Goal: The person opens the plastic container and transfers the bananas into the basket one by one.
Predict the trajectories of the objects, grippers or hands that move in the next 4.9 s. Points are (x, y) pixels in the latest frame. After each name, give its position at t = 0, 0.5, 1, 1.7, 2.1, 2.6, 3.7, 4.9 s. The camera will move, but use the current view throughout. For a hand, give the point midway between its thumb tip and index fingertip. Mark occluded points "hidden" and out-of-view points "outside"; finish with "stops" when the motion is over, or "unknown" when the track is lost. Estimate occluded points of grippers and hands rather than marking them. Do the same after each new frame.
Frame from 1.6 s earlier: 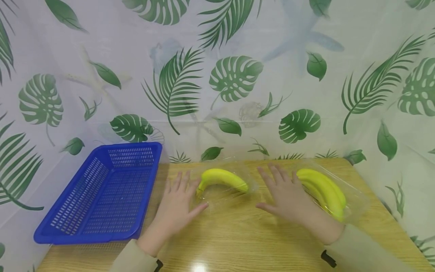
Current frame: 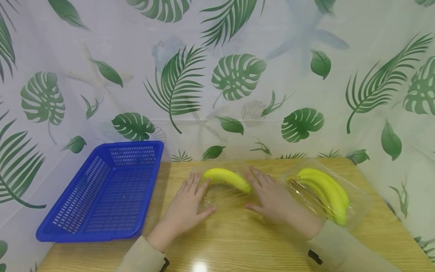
clear plastic clamshell container: (225, 186) (226, 187) (229, 188) (234, 193) (239, 197) (242, 201) stops
single yellow banana: (226, 176) (228, 177) (232, 180) (237, 184) (240, 189) (244, 193) (243, 194) (248, 193)
left hand: (219, 188) (220, 188) (223, 189) (226, 194) (229, 198) (231, 202) (220, 199) (204, 194)
right hand: (250, 184) (251, 187) (256, 193) (262, 203) (266, 209) (269, 215) (264, 212) (237, 200)

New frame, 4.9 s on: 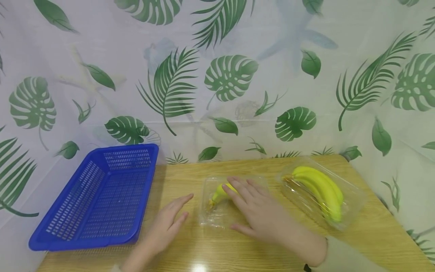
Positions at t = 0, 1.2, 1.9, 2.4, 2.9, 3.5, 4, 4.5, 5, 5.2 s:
left hand: (200, 196) (199, 203) (203, 207) (205, 208) (208, 210) (211, 213) (211, 213) (212, 214) stops
right hand: (232, 200) (216, 203) (211, 207) (210, 208) (211, 208) (210, 208) (210, 209) stops

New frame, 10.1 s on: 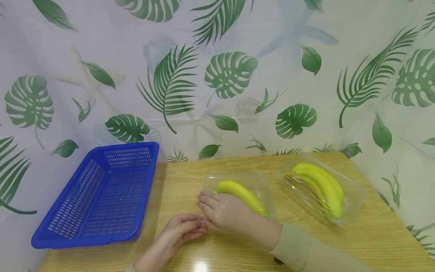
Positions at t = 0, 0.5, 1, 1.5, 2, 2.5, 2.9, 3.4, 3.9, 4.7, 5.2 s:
left hand: (212, 213) (215, 217) (222, 221) (231, 227) (241, 228) (250, 227) (253, 225) (258, 224) (263, 223) (264, 219) (263, 217)
right hand: (207, 204) (214, 203) (225, 204) (234, 204) (247, 200) (260, 197) (266, 196) (270, 199) (271, 202) stops

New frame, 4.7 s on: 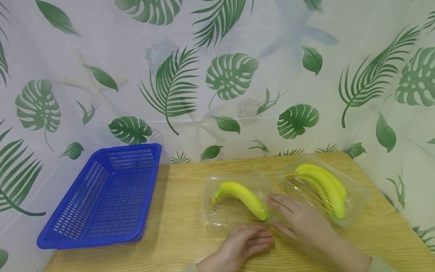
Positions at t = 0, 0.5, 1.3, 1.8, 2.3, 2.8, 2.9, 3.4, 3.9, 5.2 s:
right hand: (272, 204) (271, 204) (272, 204) (270, 205) (270, 204) (270, 202) (270, 202) (268, 202) (264, 201) (265, 195)

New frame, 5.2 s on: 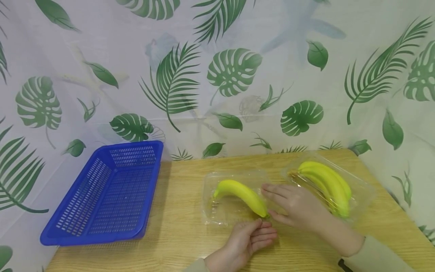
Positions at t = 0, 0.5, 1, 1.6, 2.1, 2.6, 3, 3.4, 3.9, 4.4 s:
left hand: (269, 214) (269, 214) (269, 215) (271, 217) (276, 222) (271, 217) (263, 204) (252, 186) (240, 172) (229, 164)
right hand: (267, 194) (266, 189) (266, 181) (266, 173) (265, 165) (264, 157) (263, 155) (263, 153) (262, 150) (262, 148)

